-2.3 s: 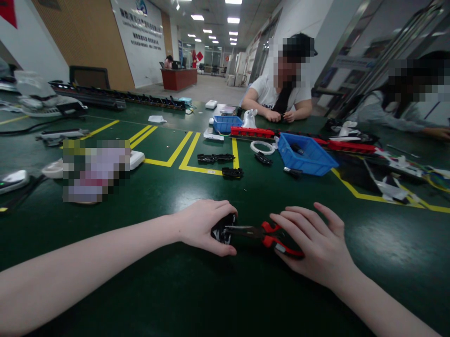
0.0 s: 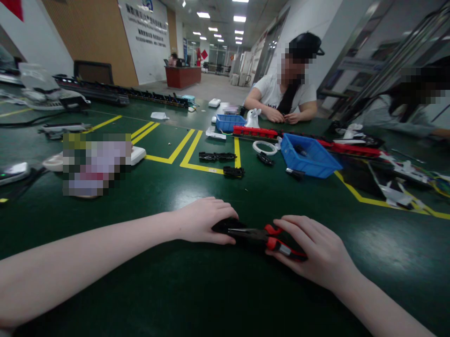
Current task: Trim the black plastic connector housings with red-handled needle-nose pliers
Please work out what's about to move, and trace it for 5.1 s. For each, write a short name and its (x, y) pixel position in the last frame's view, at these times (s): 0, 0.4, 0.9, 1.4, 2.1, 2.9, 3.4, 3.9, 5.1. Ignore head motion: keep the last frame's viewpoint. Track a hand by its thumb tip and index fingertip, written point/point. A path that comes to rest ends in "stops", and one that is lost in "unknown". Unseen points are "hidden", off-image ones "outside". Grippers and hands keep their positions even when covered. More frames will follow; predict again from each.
right hand: (273, 245)/(274, 223) (276, 243)/(276, 223) (274, 243)/(274, 222) (273, 244)/(273, 222) (277, 242)/(276, 222) (277, 241)/(273, 223) (277, 241)/(269, 218) (285, 238)/(273, 223) (289, 238)/(276, 223)

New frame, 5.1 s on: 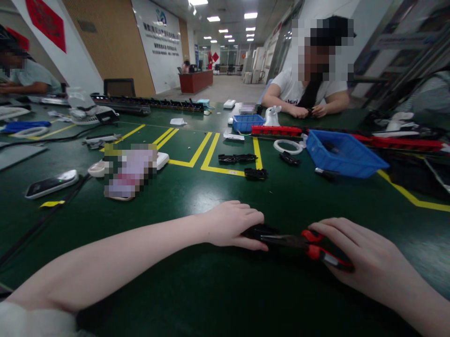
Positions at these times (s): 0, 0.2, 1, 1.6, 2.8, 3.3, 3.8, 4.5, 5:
red-handled needle-nose pliers: (306, 244) (304, 245) (299, 246) (303, 247) (297, 248) (298, 249) (299, 248) stops
right hand: (327, 248)/(310, 231) (325, 250)/(308, 231) (320, 254)/(305, 234) (328, 252)/(309, 232) (317, 255)/(302, 234) (318, 255)/(303, 235) (319, 250)/(303, 228) (315, 248)/(302, 228) (312, 254)/(300, 230)

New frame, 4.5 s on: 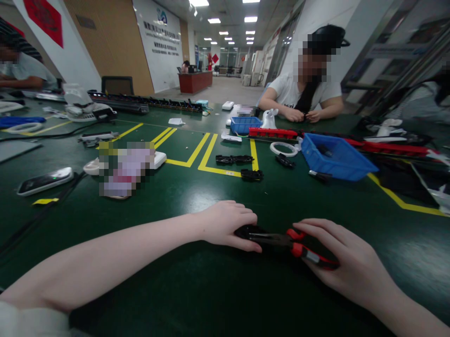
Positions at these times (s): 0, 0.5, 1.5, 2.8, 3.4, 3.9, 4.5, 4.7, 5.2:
red-handled needle-nose pliers: (290, 242) (290, 244) (289, 240) (287, 246) (303, 236) (295, 239) (292, 244) stops
black plastic connector housing: (251, 233) (249, 232) (250, 231) (249, 228) (256, 232) (256, 237) stops
left hand: (261, 254)/(248, 232) (260, 252)/(252, 229) (259, 250)/(256, 227) (254, 240)/(262, 223) (261, 246)/(263, 230) (263, 253)/(265, 234) (262, 251)/(264, 232) (264, 251)/(265, 231) (268, 257)/(264, 237)
right hand: (306, 247)/(295, 227) (303, 252)/(292, 230) (302, 248)/(294, 224) (301, 254)/(291, 229) (306, 245)/(306, 221) (301, 246)/(299, 223) (295, 250)/(296, 229) stops

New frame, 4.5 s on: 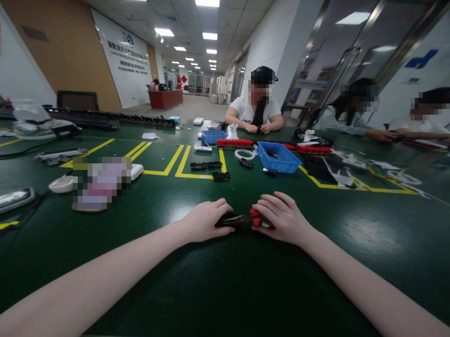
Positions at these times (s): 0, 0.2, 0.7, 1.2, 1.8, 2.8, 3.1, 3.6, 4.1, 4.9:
red-handled needle-nose pliers: (252, 219) (253, 219) (253, 219) (253, 220) (253, 219) (254, 219) (254, 222) (252, 224) (260, 215) (256, 217)
left hand: (232, 229)/(233, 215) (234, 228)/(234, 215) (236, 231)/(233, 219) (236, 233)/(234, 219) (236, 231)/(233, 218) (234, 231)/(235, 214) (232, 234)/(235, 219) (232, 234)/(233, 220) (233, 234)/(233, 220) (231, 237)/(230, 205)

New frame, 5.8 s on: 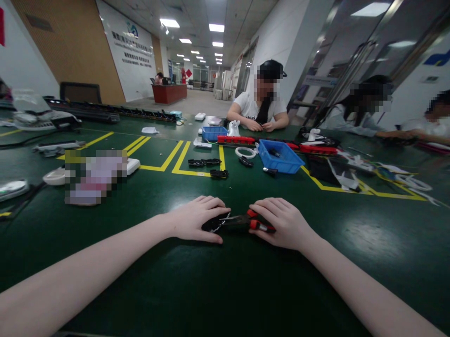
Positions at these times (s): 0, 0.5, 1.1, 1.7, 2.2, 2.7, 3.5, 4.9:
black plastic connector housing: (216, 223) (211, 219) (211, 218) (213, 216) stops
left hand: (222, 243)/(233, 211) (224, 239)/(217, 211) (225, 234)/(216, 211) (225, 232)/(220, 205) (226, 233)/(220, 209) (226, 234)/(222, 204) (224, 232)/(223, 203) (224, 227)/(225, 202)

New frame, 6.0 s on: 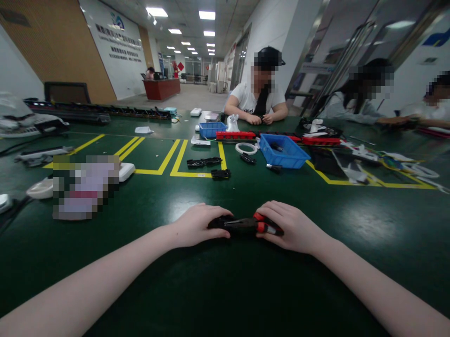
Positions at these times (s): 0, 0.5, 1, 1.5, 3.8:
left hand: (229, 235)/(233, 218) (227, 230)/(231, 216) (227, 225)/(232, 212) (228, 226)/(232, 211) unknown
right hand: (259, 232)/(255, 217) (254, 233)/(253, 217) (256, 227)/(254, 215) (257, 227)/(258, 211) (260, 227)/(256, 205)

